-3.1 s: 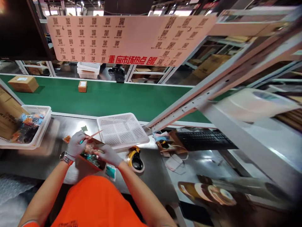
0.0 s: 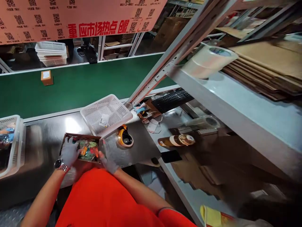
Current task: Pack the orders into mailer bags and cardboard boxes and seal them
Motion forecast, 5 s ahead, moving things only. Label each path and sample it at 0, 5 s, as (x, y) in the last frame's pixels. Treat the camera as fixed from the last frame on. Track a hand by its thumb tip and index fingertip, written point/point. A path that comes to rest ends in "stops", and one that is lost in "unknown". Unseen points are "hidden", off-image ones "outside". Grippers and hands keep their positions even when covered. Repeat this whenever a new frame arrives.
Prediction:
small cardboard box of snacks: (82, 150) (89, 155)
left hand: (80, 149)/(79, 145) (77, 143)/(78, 150)

